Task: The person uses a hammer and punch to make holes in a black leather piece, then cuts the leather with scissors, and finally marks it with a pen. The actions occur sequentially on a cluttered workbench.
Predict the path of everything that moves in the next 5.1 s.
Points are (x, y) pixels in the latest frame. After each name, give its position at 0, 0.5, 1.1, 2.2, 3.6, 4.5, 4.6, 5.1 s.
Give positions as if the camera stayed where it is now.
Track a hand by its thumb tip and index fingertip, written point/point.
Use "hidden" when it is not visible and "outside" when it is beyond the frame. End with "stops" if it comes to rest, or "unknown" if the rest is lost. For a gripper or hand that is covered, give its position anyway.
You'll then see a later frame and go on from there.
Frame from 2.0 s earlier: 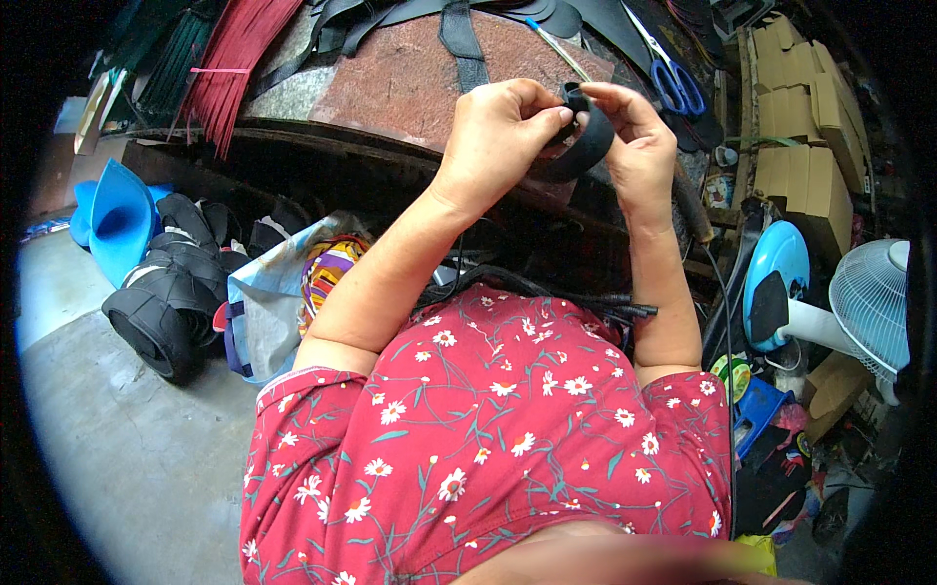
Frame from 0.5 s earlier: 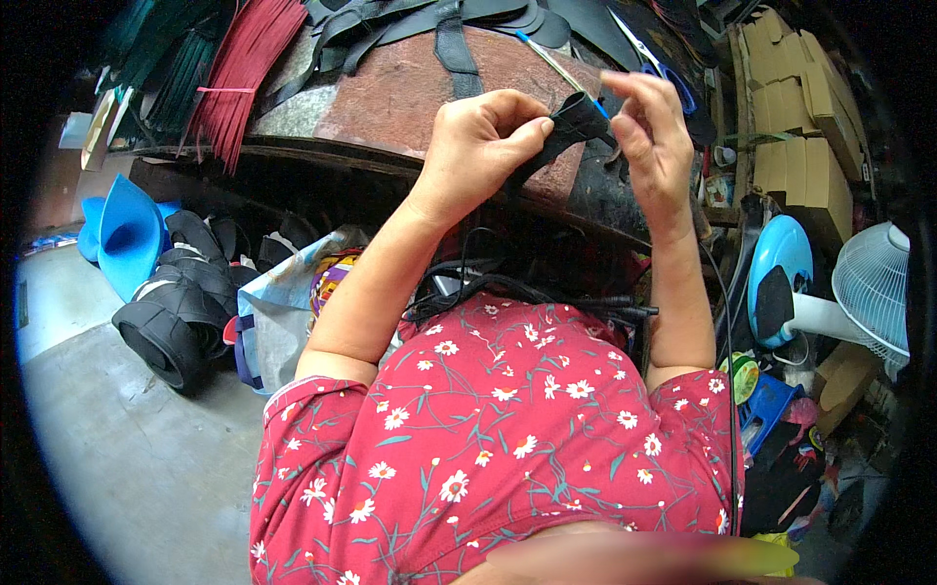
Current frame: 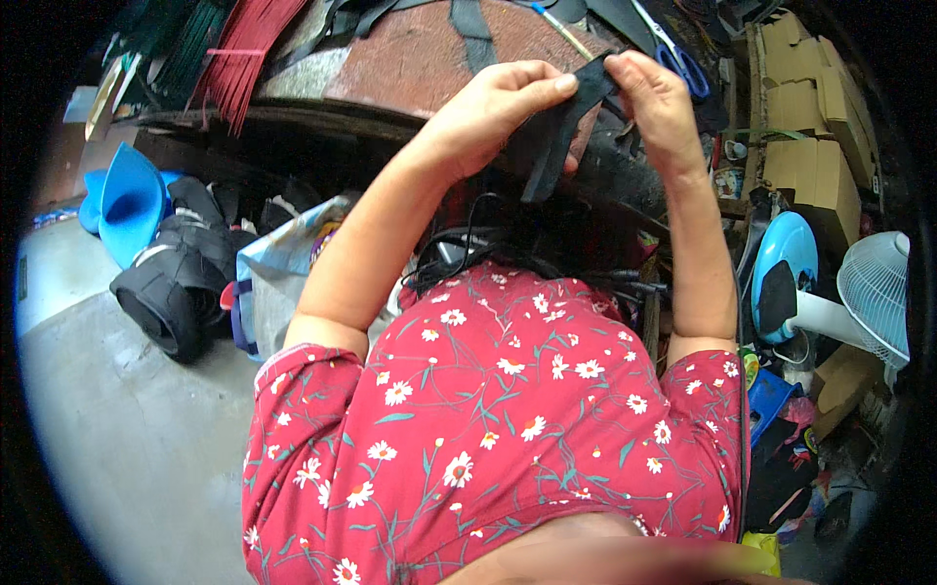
blue-capped ballpoint pen: (565, 34) (565, 34) (565, 34) (610, 16) (630, 16) (683, 80) (690, 85) (616, 71)
black leather strip: (583, 91) (591, 87) (577, 114) (514, 54) (515, 67) (573, 105) (576, 104) (545, 123)
left hand: (569, 90)/(575, 100) (562, 126)/(569, 131) (557, 183)/(556, 147) (517, 38)/(522, 40) (521, 42)/(529, 46) (545, 109)/(537, 91) (538, 115)/(530, 97) (528, 129)/(525, 114)
right hand: (613, 62)/(603, 82) (627, 67)/(617, 81) (591, 106)/(596, 111) (606, 47)/(606, 50) (591, 23)/(580, 14) (652, 81)/(641, 62) (658, 77)/(642, 66) (564, 79)/(578, 82)

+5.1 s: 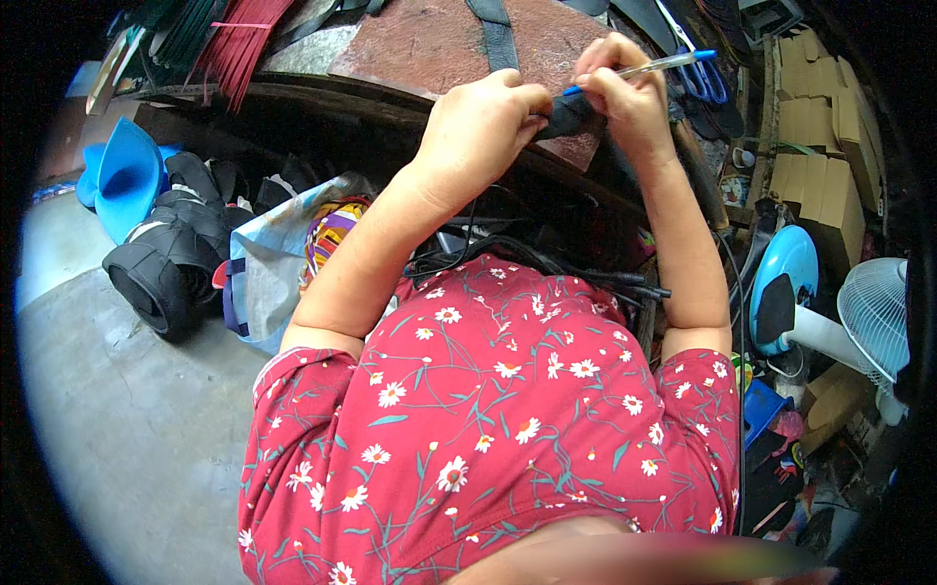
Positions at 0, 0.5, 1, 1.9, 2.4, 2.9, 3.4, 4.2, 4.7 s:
blue-capped ballpoint pen: (641, 70) (621, 73) (626, 79) (636, 28) (734, 56) (724, 62) (673, 79) (651, 91) (703, 85)
black leather strip: (490, 12) (490, 12) (490, 12) outside (567, 3) (611, 34) (608, 38) (603, 47) (617, 46)
left hand: (543, 121)/(541, 105) (538, 125)/(540, 113) (536, 115)/(539, 98) (568, 10)/outside (571, 6)/outside (560, 50)/(551, 47) (585, 44)/(584, 41) (587, 53)/(582, 51) (579, 48)/(577, 37)
right hand: (585, 73)/(599, 77) (569, 79)/(584, 86) (579, 89)/(587, 93) (586, 32)/(582, 25) (676, 41)/(711, 12) (662, 38)/(671, 50) (611, 67)/(609, 54) (605, 75)/(606, 66) (657, 60)/(650, 29)

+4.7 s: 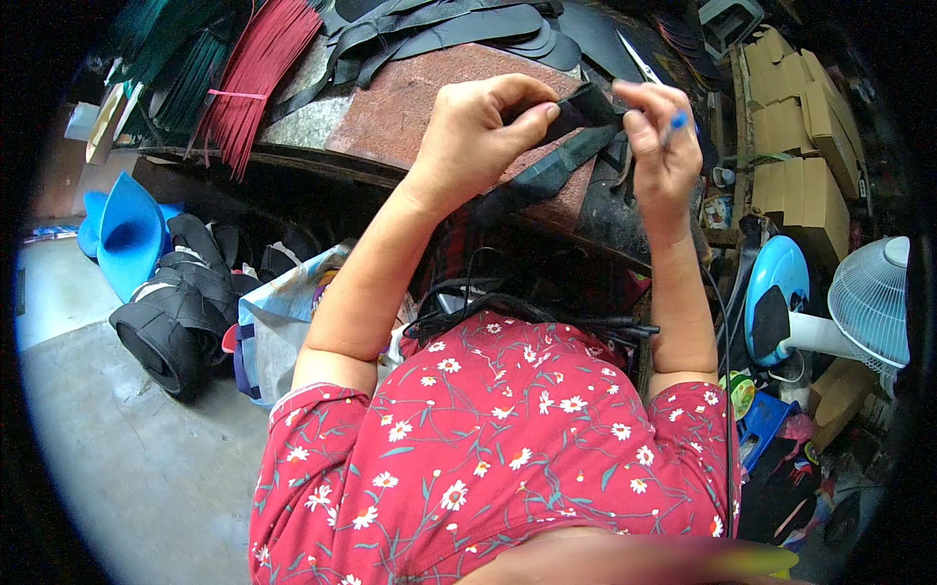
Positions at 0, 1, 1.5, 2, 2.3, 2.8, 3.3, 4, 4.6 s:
blue-capped ballpoint pen: (668, 132) (636, 133) (592, 138) (662, 84) (645, 73) (644, 75) (652, 85) (627, 111) (595, 98)
black leather strip: (584, 108) (573, 126) (555, 132) (533, 133) (538, 138) (541, 141) (543, 138) (570, 121) (504, 165)
left hand: (551, 112)/(548, 100) (548, 140)/(532, 78) (557, 109)/(559, 104) (533, 98)/(541, 100) (541, 105)/(548, 107) (547, 111)/(552, 109) (545, 108)/(551, 107) (554, 128)/(535, 107) (487, 156)/(474, 144)
right hand: (623, 113)/(614, 82) (589, 122)/(588, 124) (564, 131)/(567, 122) (630, 73)/(619, 74) (598, 80)/(598, 72) (593, 84)/(598, 78) (612, 90)/(608, 84) (583, 126)/(581, 115) (534, 110)/(533, 112)

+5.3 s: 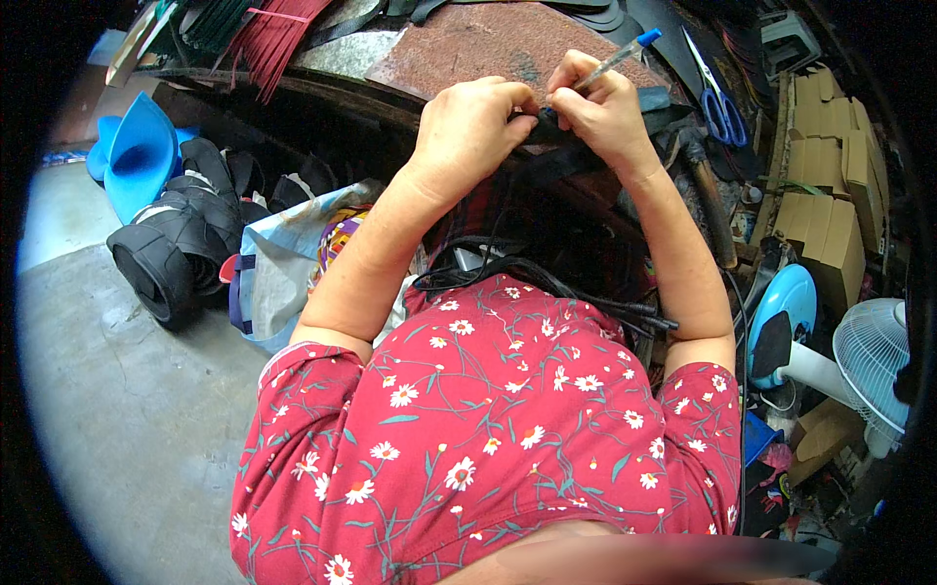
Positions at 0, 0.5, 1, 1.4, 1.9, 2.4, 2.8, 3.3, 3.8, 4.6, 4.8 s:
blue-capped ballpoint pen: (602, 69) (642, 68) (676, 94) (700, 123) (691, 70) (643, 141) (729, 100) (752, 135) (706, 146) (679, 164) (687, 167)
black leather strip: (546, 127) (559, 123) (580, 109) stops
black leather strip: hidden hidden outside (383, 1) (618, 46) (604, 83) (678, 92) (672, 89) (646, 86) stops
left hand: (529, 121)/(525, 106) (532, 120)/(527, 109) (561, 68)/(553, 60) outside (607, 28)/(608, 13) (614, 45)/(611, 28) (622, 91)/(624, 74) (604, 81)/(592, 72) (624, 93)/(617, 82) (625, 93)/(620, 87) (628, 94)/(625, 90)
right hand: (552, 93)/(555, 97) (581, 72)/(586, 71) (654, 74)/(620, 70) (666, 108)/(645, 88) (640, 68)/(654, 35) (631, 92)/(633, 73) (693, 90)/(680, 74) (682, 100)/(695, 100) (639, 107)/(645, 92) (661, 131)/(647, 92) (660, 132)/(648, 95)

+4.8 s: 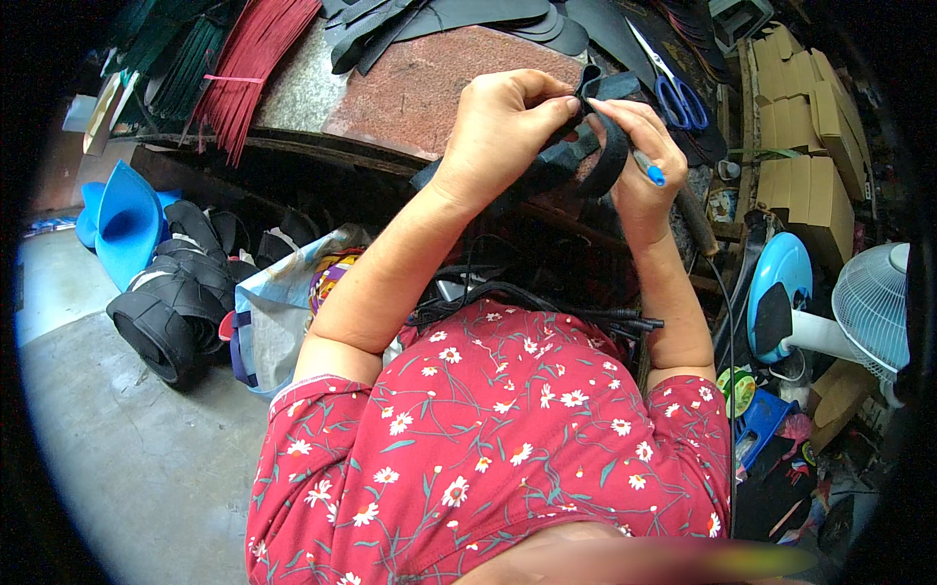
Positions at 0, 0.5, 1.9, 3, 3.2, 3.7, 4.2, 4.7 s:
blue-capped ballpoint pen: (646, 164) (616, 176) (628, 101) (641, 49) (639, 50) (640, 52) (640, 49) (602, 63)
black leather strip: (589, 92) (588, 93) (564, 99) (528, 113) (528, 114) (528, 115) (545, 99) (557, 94)
left hand: (574, 102)/(572, 98) (568, 107)/(562, 99) (570, 112)/(555, 74) (532, 79)/(538, 78) (534, 80)/(540, 78) (534, 80)/(540, 79) (538, 72)/(545, 63) (551, 80)/(544, 69)
right hand: (613, 133)/(595, 99) (610, 142)/(591, 105) (582, 106)/(574, 109) (572, 52)/(576, 48) (568, 56)/(575, 51) (569, 57)/(573, 51) (596, 87)/(577, 64) (561, 102)/(548, 87)

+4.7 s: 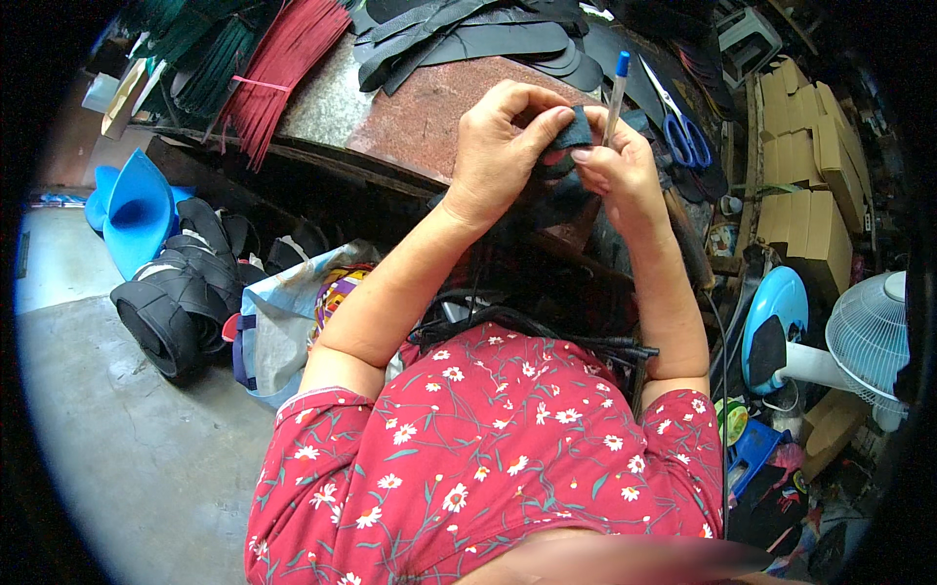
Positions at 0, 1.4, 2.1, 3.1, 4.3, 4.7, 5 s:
blue-capped ballpoint pen: (615, 102) (598, 80) (589, 77) (588, 75) (583, 79) (587, 76) (554, 124)
black leather strip: (572, 132) (533, 145) (533, 143) (524, 140) (487, 134) stops
black leather strip: hidden hidden hidden hidden (446, 15) (452, 28) (537, 93)
left hand: (567, 116)/(561, 105) (523, 135)/(527, 116) (524, 138)/(530, 120) (524, 141)/(533, 127) (451, 25)/(440, 19) (462, 5)/outside (532, 55)/(540, 57)
right hand: (575, 138)/(564, 123) (552, 95)/(555, 99) (552, 94)/(552, 101) (556, 95)/(555, 100) (554, 105)/(557, 107) (571, 76)/(559, 50) (555, 98)/(547, 70)

